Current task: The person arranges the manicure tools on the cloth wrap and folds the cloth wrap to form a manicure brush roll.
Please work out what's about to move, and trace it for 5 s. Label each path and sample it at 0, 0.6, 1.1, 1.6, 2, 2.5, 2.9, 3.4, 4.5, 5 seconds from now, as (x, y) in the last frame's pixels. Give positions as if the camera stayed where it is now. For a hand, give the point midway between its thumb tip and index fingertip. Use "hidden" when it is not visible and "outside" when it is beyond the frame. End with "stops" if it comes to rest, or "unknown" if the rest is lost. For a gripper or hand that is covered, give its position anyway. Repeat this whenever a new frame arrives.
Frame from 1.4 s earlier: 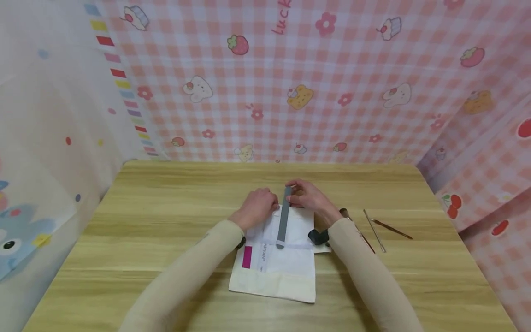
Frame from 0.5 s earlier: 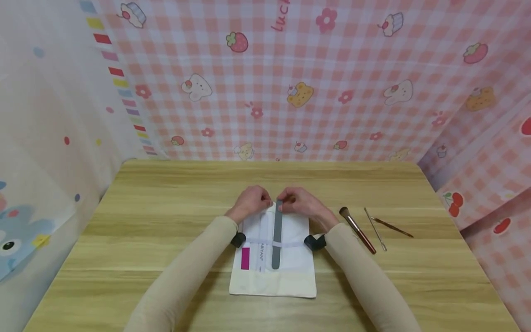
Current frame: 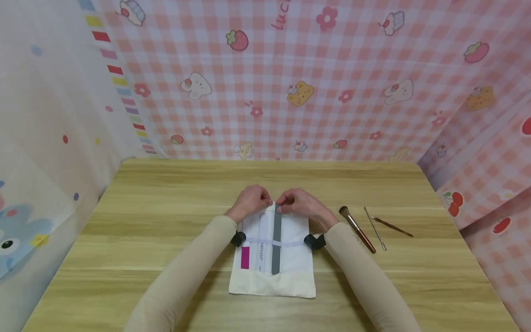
gray nail file: (277, 240) (277, 245) (273, 246) (275, 247) (276, 249) (276, 252) (274, 262) stops
left hand: (269, 201) (268, 225) (267, 272) (267, 273) (268, 271) (270, 270) (276, 257) (276, 253) (272, 255) (272, 255)
right hand: (276, 206) (276, 206) (279, 205) (278, 209) (278, 215) (278, 215) (285, 204) (324, 194) (344, 214) (347, 221)

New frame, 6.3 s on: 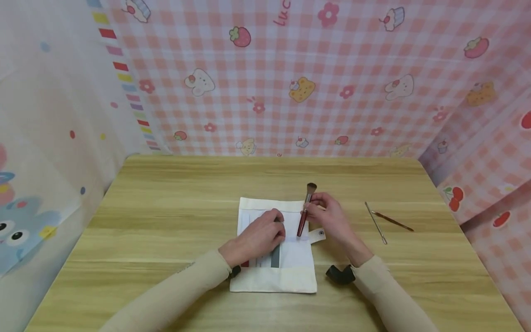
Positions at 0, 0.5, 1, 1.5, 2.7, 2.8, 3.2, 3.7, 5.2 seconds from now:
red-handled fluffy brush: (305, 209) (297, 208) (291, 212) (288, 222) (286, 227) (286, 229) (286, 239) stops
left hand: (281, 235) (282, 233) (282, 233) (282, 232) (281, 232) (281, 232) (281, 231) (281, 232) (283, 256)
right hand: (304, 200) (297, 199) (292, 202) (287, 206) (284, 208) (284, 210) (282, 216) (286, 210) (376, 208)

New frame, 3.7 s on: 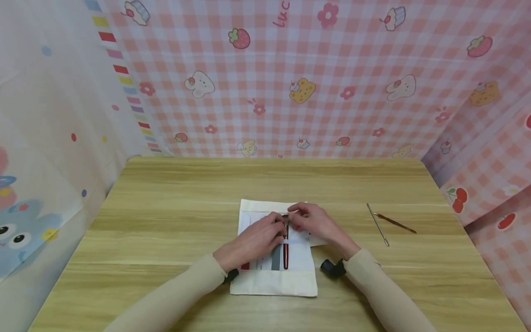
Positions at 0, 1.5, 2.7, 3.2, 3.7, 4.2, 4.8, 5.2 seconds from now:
thin red manicure tool: (396, 223) (392, 221) (394, 220) (386, 212) (357, 208) (323, 213) (299, 217) (296, 221)
left hand: (282, 234) (284, 258) unknown
right hand: (287, 211) (377, 209) (377, 211) (373, 200) (350, 193) (319, 197) (298, 202) (295, 206)

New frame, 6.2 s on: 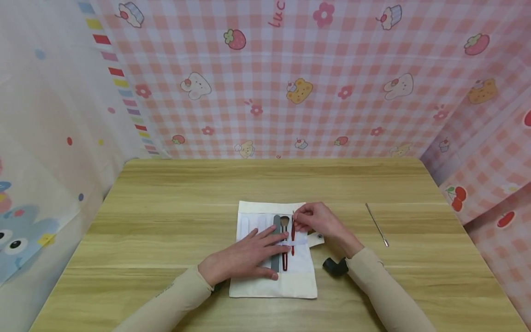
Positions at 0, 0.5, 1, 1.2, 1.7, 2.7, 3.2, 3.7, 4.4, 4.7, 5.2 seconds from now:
thin red manicure tool: (293, 234) (294, 241) (294, 246) stops
silver cuticle pusher: (377, 225) (377, 225) (377, 225) (377, 225) (377, 225) (377, 225) (380, 225) (380, 223) (369, 221) (361, 215) (346, 214)
right hand: (291, 215) (292, 221) (292, 225) (292, 227) (298, 218) (370, 197) (366, 214) (367, 215) (356, 205) (350, 203) (337, 198)

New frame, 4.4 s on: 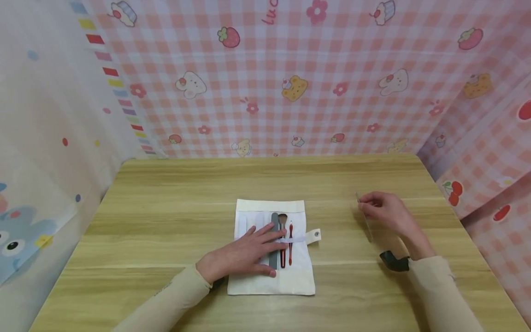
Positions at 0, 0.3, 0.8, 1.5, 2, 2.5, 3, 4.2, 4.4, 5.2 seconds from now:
silver cuticle pusher: (364, 217) (356, 211) (341, 210) (312, 208) (301, 212) (297, 219) (295, 225) (297, 245) (291, 240) (291, 240)
right hand: (353, 202) (346, 200) (334, 195) (309, 192) (301, 195) (296, 201) (295, 205) (297, 223) (298, 221) (309, 226)

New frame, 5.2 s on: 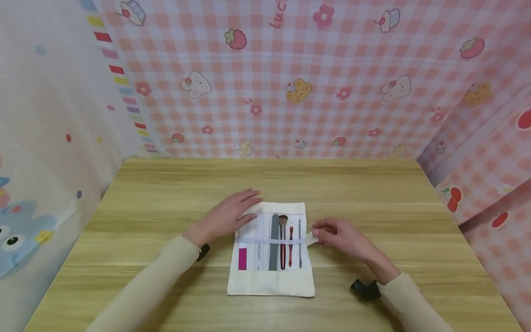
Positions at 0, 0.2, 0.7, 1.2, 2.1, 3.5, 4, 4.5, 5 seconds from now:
white cloth wrap: (271, 248) (271, 248) (272, 246) (272, 244) (272, 246) (270, 233) stops
left hand: (259, 207) (249, 196) (237, 203) (226, 211) (226, 217) (226, 259) (234, 259) (255, 263) (252, 254)
right hand: (310, 228) (309, 232) (308, 226) (302, 208) (319, 245) (306, 198) (309, 200) (300, 247) (298, 259)

